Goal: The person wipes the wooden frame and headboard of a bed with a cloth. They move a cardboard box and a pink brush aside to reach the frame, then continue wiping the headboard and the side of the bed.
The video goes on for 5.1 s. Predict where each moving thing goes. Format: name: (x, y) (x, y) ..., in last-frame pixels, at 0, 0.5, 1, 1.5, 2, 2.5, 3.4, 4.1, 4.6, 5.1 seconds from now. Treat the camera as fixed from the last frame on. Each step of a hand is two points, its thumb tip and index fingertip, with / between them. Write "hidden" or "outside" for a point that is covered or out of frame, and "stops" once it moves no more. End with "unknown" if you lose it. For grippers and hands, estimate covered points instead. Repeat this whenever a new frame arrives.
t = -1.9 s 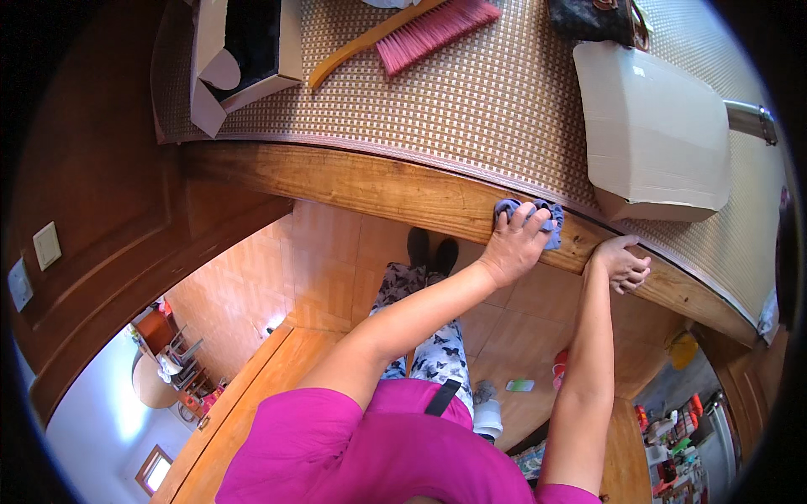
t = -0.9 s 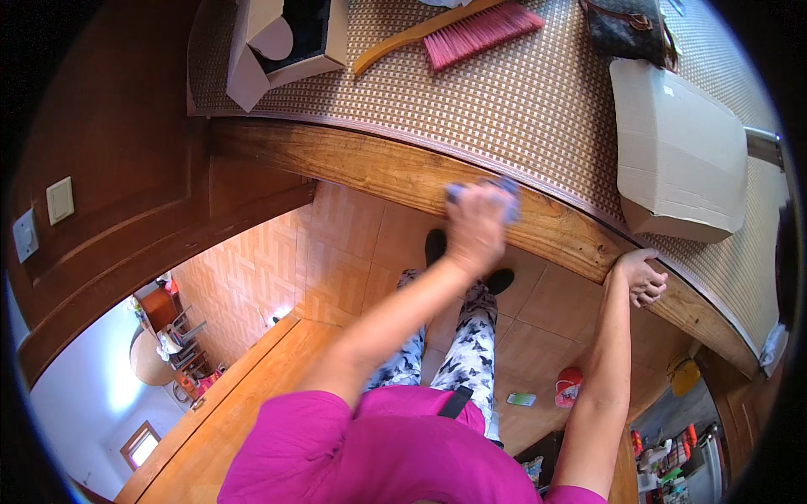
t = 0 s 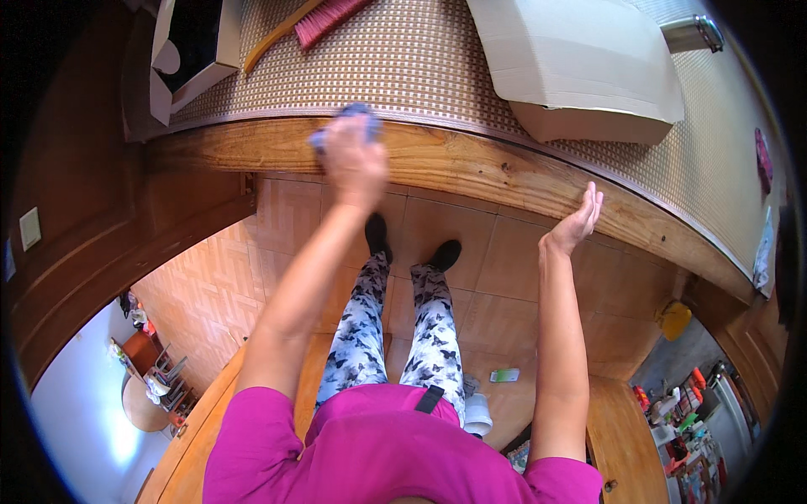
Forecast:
blue-purple cleaning cloth: (349, 130) (528, 180) (554, 162) (438, 150) (644, 212) (630, 201) (680, 243) (581, 194) (697, 249) (629, 212)
left hand: (371, 143)/(359, 119) (505, 196)/(512, 155) (360, 116)/(326, 107) (361, 119)/(330, 108) (359, 122)/(328, 111) (350, 122)/(319, 111) (339, 128)/(315, 116) (493, 147)/(466, 131) (554, 157)/(531, 154) (551, 157)/(529, 155)
right hand: (591, 193)/(589, 180) (536, 197)/(555, 164) (548, 173)/(554, 162) (442, 170)/(442, 158) (637, 213)/(638, 213) (622, 210)/(627, 200) (669, 248)/(678, 238) (580, 211)/(582, 197) (693, 256)/(699, 247) (632, 222)/(630, 216)

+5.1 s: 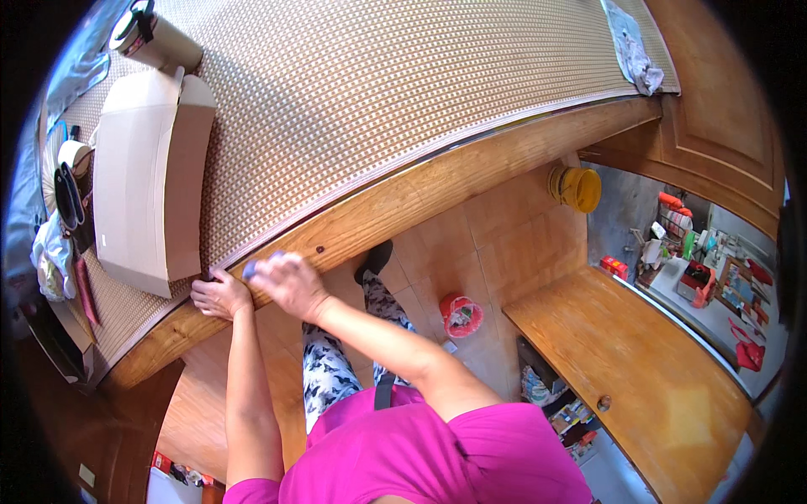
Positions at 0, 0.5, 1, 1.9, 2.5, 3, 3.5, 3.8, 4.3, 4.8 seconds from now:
blue-purple cleaning cloth: (258, 271) (553, 137) (354, 187) (313, 211) (456, 173) (293, 228) (436, 148) (545, 113) (424, 169) (575, 122)
left hand: (209, 271)/(198, 286) (206, 274)/(196, 290) (208, 271)/(198, 287) (211, 262)/(200, 278) (211, 267)/(200, 281) (195, 279)/(186, 290) (337, 163)/(315, 151) (352, 144)/(322, 132) (343, 151)/(316, 138) (341, 154)/(314, 140)
right hand: (271, 274)/(265, 271) (537, 145)/(545, 129) (353, 200)/(348, 188) (317, 230)/(311, 210) (430, 182)/(434, 164) (306, 242)/(289, 237) (439, 161)/(435, 146) (540, 122)/(540, 110) (431, 179)/(424, 169) (567, 126)/(576, 116)

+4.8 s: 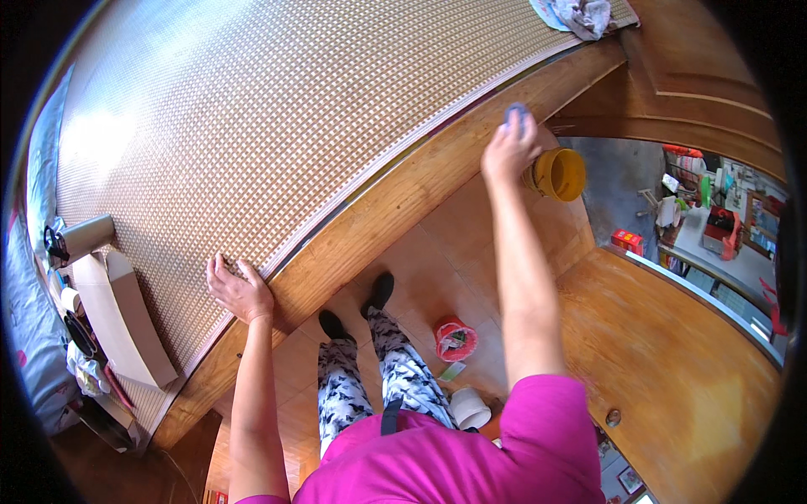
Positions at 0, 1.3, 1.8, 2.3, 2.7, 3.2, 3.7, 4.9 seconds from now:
blue-purple cleaning cloth: (517, 120) (519, 88) (429, 149) (586, 61) (601, 47) (613, 55) (630, 59) (717, 56)
left hand: (243, 260)/(219, 254) (236, 275)/(213, 269) (371, 153)/(346, 135) (431, 111)/(405, 99) (430, 112)/(404, 100) (430, 114)/(404, 100) (423, 118)/(399, 102) (423, 116)/(400, 100)
right hand: (506, 128)/(517, 111) (514, 96)/(523, 84) (437, 161)/(430, 154) (581, 69)/(582, 58) (594, 54)/(596, 48) (608, 61)/(612, 50) (631, 70)/(625, 60) (724, 71)/(721, 56)

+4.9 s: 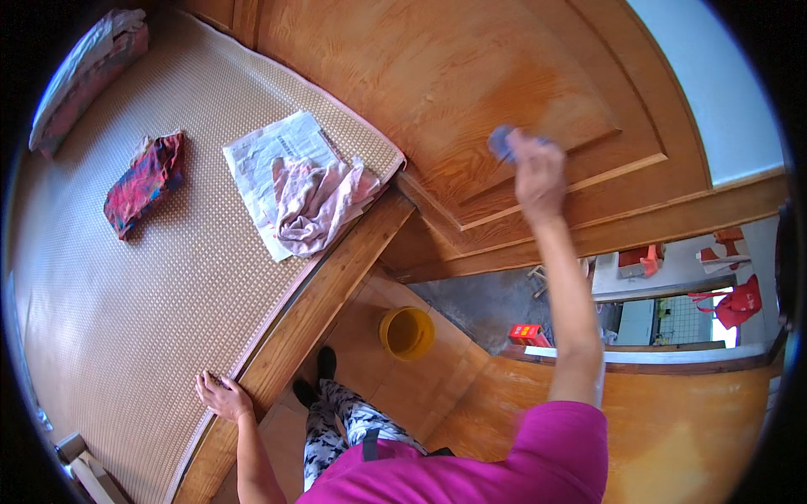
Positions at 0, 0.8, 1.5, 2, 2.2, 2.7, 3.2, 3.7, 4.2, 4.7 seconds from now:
blue-purple cleaning cloth: (509, 144) outside (554, 63) (603, 161) (599, 192) (514, 175) outside (674, 102) (640, 29) (710, 203)
left hand: (223, 380)/(203, 374) (228, 379)/(208, 371) (224, 378)/(205, 371) (232, 318)/(223, 307) (346, 270)/(343, 252) (525, 164)/(513, 154) outside (670, 121)/(690, 104) (645, 43)/(642, 21) (704, 210)/(726, 197)
right hand: (527, 159)/(516, 139) outside (566, 84)/(561, 54) (611, 154)/(607, 148) (618, 178)/(610, 178) (654, 235)/(656, 221) (687, 215)/(691, 209) (686, 215)/(688, 210) (682, 223)/(690, 220) (679, 226)/(683, 221)

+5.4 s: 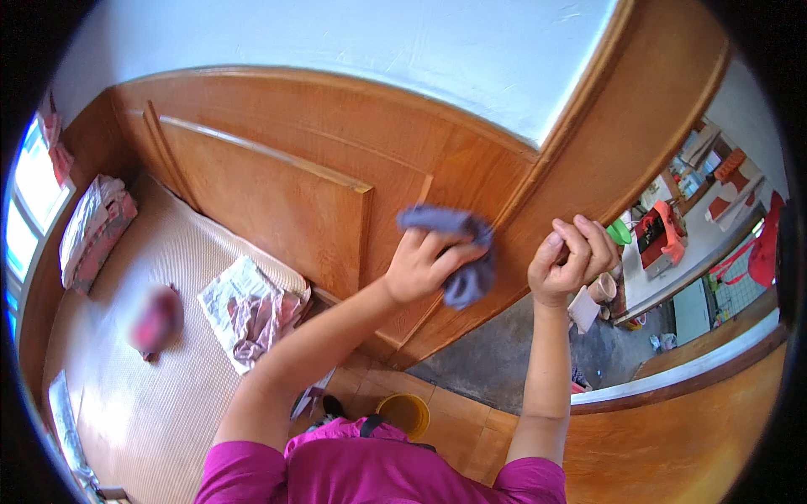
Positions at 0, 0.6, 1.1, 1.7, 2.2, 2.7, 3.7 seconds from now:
blue-purple cleaning cloth: (454, 249) (427, 308) (450, 303) (468, 298) (544, 232) (474, 334) (461, 341)
left hand: (459, 263)/(479, 249) (385, 317)/(431, 298) (333, 360)/(345, 352) (311, 375)/(319, 372) (277, 428)/(272, 422) (261, 448)/(248, 433) (242, 462)/(236, 457)
right hand: (558, 231)/(559, 222) (424, 334)/(424, 314) unknown

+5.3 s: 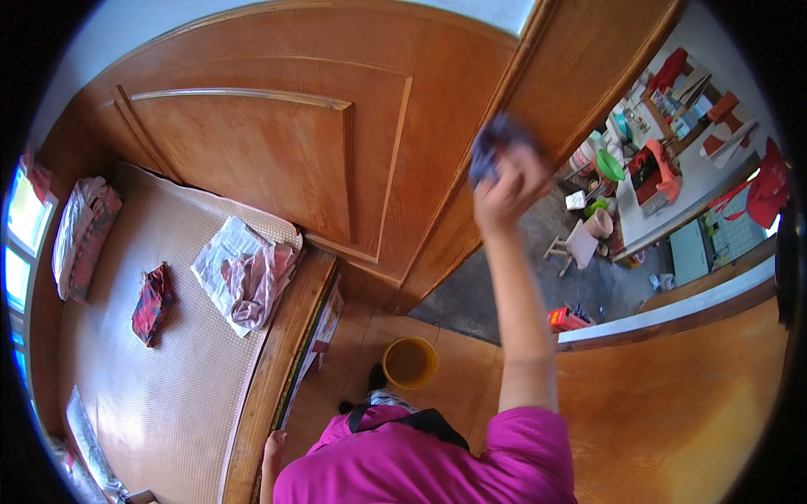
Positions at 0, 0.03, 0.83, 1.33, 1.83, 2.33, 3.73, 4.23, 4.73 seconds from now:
blue-purple cleaning cloth: (499, 149) (488, 171) hidden outside hidden hidden (585, 3) (549, 92) (473, 188)
left hand: (285, 434)/(280, 432) (290, 433)/(285, 431) (286, 387)/(260, 382) (288, 374)/(259, 373) (294, 362)/(264, 358) (300, 356)/(270, 351) (283, 393)/(256, 385) (286, 395)/(260, 382) (288, 395)/(263, 381)
right hand: (487, 161)/(496, 152) (477, 178)/(481, 171) unknown

